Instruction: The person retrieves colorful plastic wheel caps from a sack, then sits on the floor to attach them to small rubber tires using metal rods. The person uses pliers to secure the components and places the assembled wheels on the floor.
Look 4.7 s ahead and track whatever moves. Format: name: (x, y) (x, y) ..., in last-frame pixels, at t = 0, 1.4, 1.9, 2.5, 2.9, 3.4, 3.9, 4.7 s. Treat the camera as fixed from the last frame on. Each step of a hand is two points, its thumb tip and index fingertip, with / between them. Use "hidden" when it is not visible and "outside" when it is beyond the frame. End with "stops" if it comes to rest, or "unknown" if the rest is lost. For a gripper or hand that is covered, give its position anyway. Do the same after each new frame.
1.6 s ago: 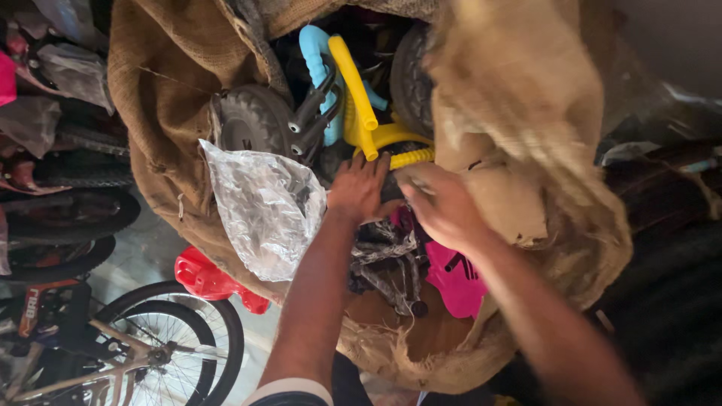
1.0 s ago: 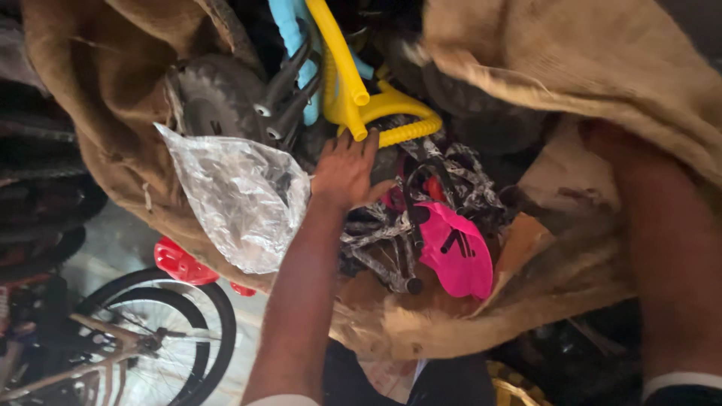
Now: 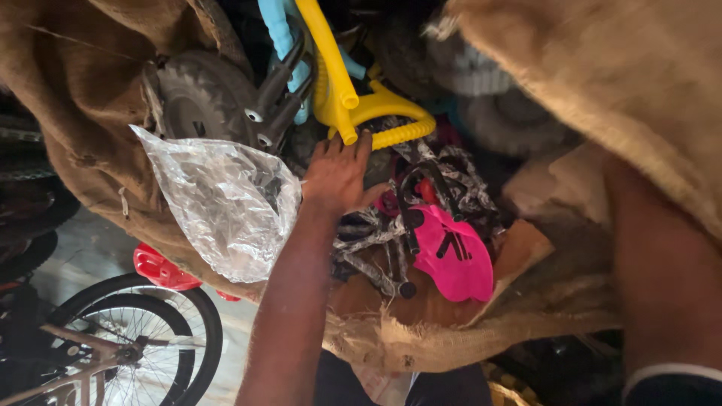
turquoise plastic wheel cap: hidden hidden hidden hidden hidden (512, 380) outside outside
blue plastic wheel cap: hidden hidden hidden hidden (467, 126) (452, 351) outside outside
blue plastic wheel cap: hidden hidden hidden hidden hidden (419, 348) outside outside
large burlap sack: (378, 175) (376, 197) (357, 186) stops
left hand: (385, 190)/(363, 129) (385, 190)/(368, 131) (386, 193)/(366, 135) (385, 189)/(366, 129) (387, 190)/(367, 128) (378, 286)/(417, 260) outside outside
right hand: (493, 108)/(505, 86) (461, 144)/(470, 115) (454, 115)/(463, 95) (471, 108)/(481, 91) (477, 133)/(487, 116) (533, 396)/(546, 342) outside outside

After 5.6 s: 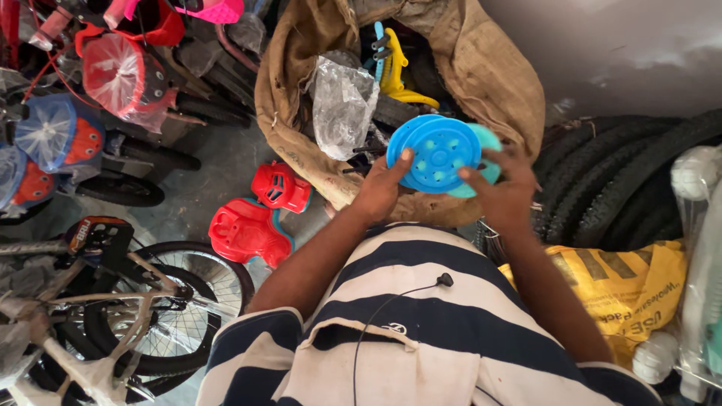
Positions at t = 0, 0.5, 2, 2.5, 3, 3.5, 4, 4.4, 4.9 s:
turquoise plastic wheel cap: (483, 158) (486, 147) hidden (469, 167) (481, 162) (488, 161) (480, 163) (503, 164) (514, 183)
blue plastic wheel cap: (441, 156) (444, 158) (475, 165) (501, 161) (524, 162) (532, 161) (527, 163) (545, 169) (544, 188)
turquoise plastic wheel cap: hidden hidden (441, 173) (445, 160) (444, 162) (438, 151) (339, 161) (386, 152) (411, 160)
blue plastic wheel cap: (398, 142) (406, 149) (411, 178) (403, 153) (409, 147) (392, 138) (362, 159) (411, 153) (386, 163)
left hand: (407, 152)/(423, 157) (410, 158)/(425, 158) (409, 178)/(427, 159) (410, 175)/(405, 152) (412, 176)/(397, 144) (401, 163)/(391, 140) (340, 147)/(369, 133) (362, 152)/(368, 133) (391, 162)/(379, 150)
right hand: (464, 175)/(481, 155) (465, 165)/(484, 151) (478, 209)/(468, 155) (505, 198)/(481, 156) (531, 195)/(499, 158) (536, 195)/(506, 157) (528, 197)/(502, 158) (540, 205)/(526, 162) (520, 223)/(532, 182)

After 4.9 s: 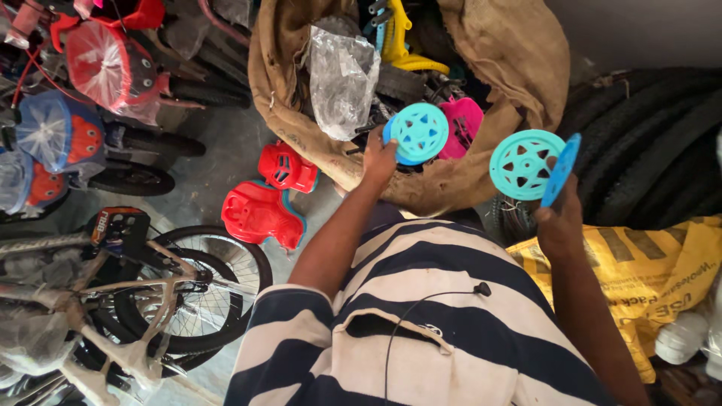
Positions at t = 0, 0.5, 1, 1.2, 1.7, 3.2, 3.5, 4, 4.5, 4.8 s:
turquoise plastic wheel cap: (528, 165) (500, 124) (524, 142) (494, 145) (389, 150) (371, 191) (378, 176) stops
blue plastic wheel cap: (562, 170) (467, 166) (437, 143) (434, 149) (418, 125) hidden hidden hidden hidden hidden
turquoise plastic wheel cap: (419, 132) (421, 103) stops
blue plastic wheel cap: (393, 135) (409, 108) stops
large burlap sack: (411, 81) (411, 81) (411, 81) (411, 81) (411, 81) (412, 141) (383, 145) (375, 149) (378, 145) (377, 143)
left hand: (394, 140)/(381, 128) (456, 156)/(460, 131) (419, 137)/(420, 121) (420, 135)/(431, 123) (386, 159)/(365, 131) (371, 199)/(375, 195) (378, 183)/(379, 177) stops
right hand: (534, 212)/(549, 161) (457, 219)/(510, 137) (545, 162)/(574, 138) (516, 156)/(535, 134) (484, 164)/(493, 149) (406, 177)/(405, 171) (416, 167)/(418, 162) (410, 144)/(413, 138) (412, 151)/(415, 145) (412, 151)/(416, 144)

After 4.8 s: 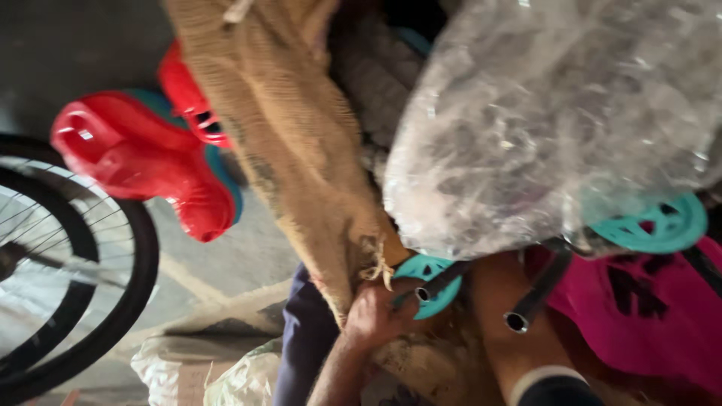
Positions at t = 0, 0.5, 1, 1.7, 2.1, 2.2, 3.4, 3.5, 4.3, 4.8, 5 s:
turquoise plastic wheel cap: (429, 284) (428, 283) (422, 285) (429, 278) (431, 301) (440, 322) (462, 386) (454, 390) (432, 384) outside outside
blue plastic wheel cap: hidden hidden hidden hidden hidden (481, 325) (492, 345) (492, 347) hidden hidden hidden
large burlap sack: (451, 192) (450, 176) (443, 149) (463, 203) (473, 228) (477, 241) (605, 330) (605, 330) (549, 195) (522, 253) (522, 253)
left hand: (416, 300)/(418, 282) (419, 301)/(424, 291) (412, 300)/(422, 289) (416, 292)/(425, 282) (416, 311)/(429, 302) (423, 332)/(436, 324) outside/(429, 366) outside/(419, 362) (416, 389)/(431, 346) outside/(370, 382) outside/(406, 394)
right hand: (468, 167)/(477, 157) (472, 165)/(481, 153) (473, 168)/(483, 157) (465, 180)/(476, 169) (462, 202)/(472, 190) (462, 209)/(472, 197) outside/(512, 380) outside/(505, 390) (463, 352)/(473, 323) (442, 326)/(444, 318) (458, 321)/(463, 284)

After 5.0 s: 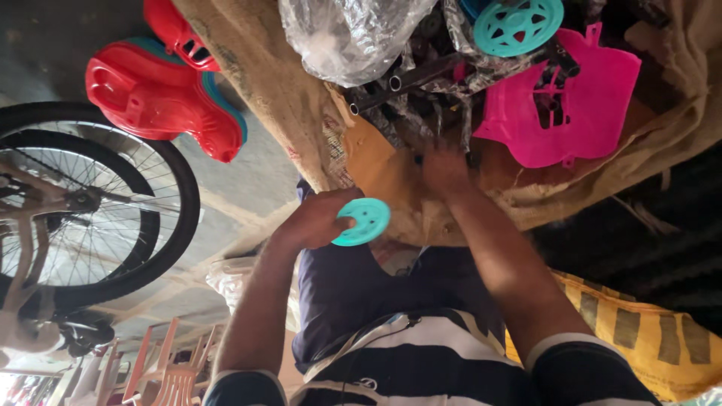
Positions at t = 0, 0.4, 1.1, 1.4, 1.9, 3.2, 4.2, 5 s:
turquoise plastic wheel cap: (361, 221) (402, 179) (378, 188) (399, 170) (389, 180) (371, 176) (331, 164) (317, 190)
blue plastic wheel cap: hidden hidden hidden hidden hidden hidden (332, 154) (341, 170)
large burlap sack: (463, 101) (463, 106) (452, 102) (449, 95) (434, 76) (430, 102) (394, 68) outside
bunch of plastic-wrapped metal frames: (434, 90) (434, 90) (451, 86) (440, 76) (440, 76) (449, 73) (446, 59) (446, 59)
left hand: (354, 225)/(361, 198) (398, 175)/(399, 150) (373, 185)/(374, 165) (394, 171)/(391, 154) (385, 183)/(384, 164) (368, 170)/(370, 155) (318, 185)/(321, 163) (303, 200)/(304, 181)
right hand: (422, 171)/(425, 143) (464, 162)/(461, 147) (546, 88)/(547, 82) (494, 141)/(480, 116) (361, 125)/(375, 92) (403, 128)/(419, 101) (353, 76)/(358, 66) (374, 133)/(380, 121)

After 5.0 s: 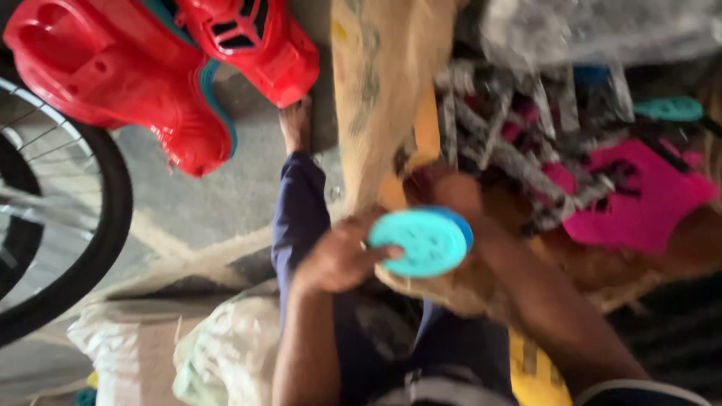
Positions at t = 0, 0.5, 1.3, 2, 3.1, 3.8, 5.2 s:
turquoise plastic wheel cap: (417, 242) (405, 348) outside outside outside hidden outside
blue plastic wheel cap: (461, 224) (463, 316) outside hidden outside outside outside
pink plastic wheel cap: hidden (585, 324) outside outside outside outside outside
turquoise plastic wheel cap: hidden (651, 280) outside outside outside outside outside
left hand: (397, 253)/(395, 228) (394, 367)/(343, 309) outside outside outside outside outside
right hand: (424, 185)/(429, 174) (629, 351)/(622, 323) outside outside outside outside outside

